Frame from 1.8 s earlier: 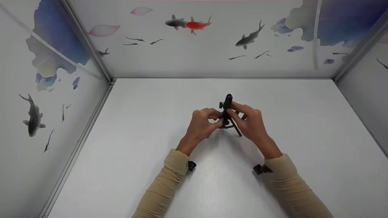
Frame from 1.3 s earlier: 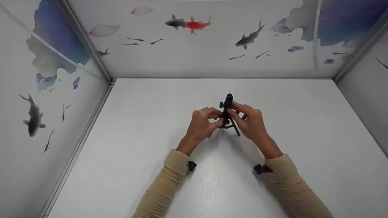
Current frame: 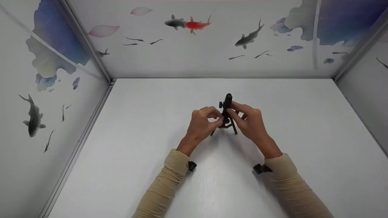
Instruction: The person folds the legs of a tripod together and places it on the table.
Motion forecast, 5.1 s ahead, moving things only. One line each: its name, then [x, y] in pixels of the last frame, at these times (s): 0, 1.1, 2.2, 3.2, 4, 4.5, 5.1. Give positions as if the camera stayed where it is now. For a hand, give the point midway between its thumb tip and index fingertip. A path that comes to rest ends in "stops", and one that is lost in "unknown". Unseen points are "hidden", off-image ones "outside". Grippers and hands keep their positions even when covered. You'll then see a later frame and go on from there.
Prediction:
left hand: [225, 118] [221, 117] [221, 117] [221, 119] [222, 127] stops
right hand: [230, 108] [230, 108] [231, 108] [231, 108] [230, 128] stops

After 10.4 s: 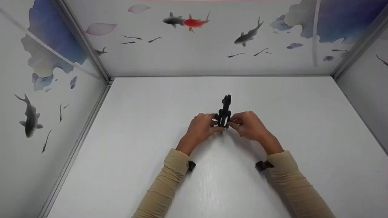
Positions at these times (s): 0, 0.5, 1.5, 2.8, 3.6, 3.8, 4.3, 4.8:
left hand: [225, 126] [224, 127] [225, 127] [226, 127] [226, 118] [226, 107] [229, 104] [229, 105]

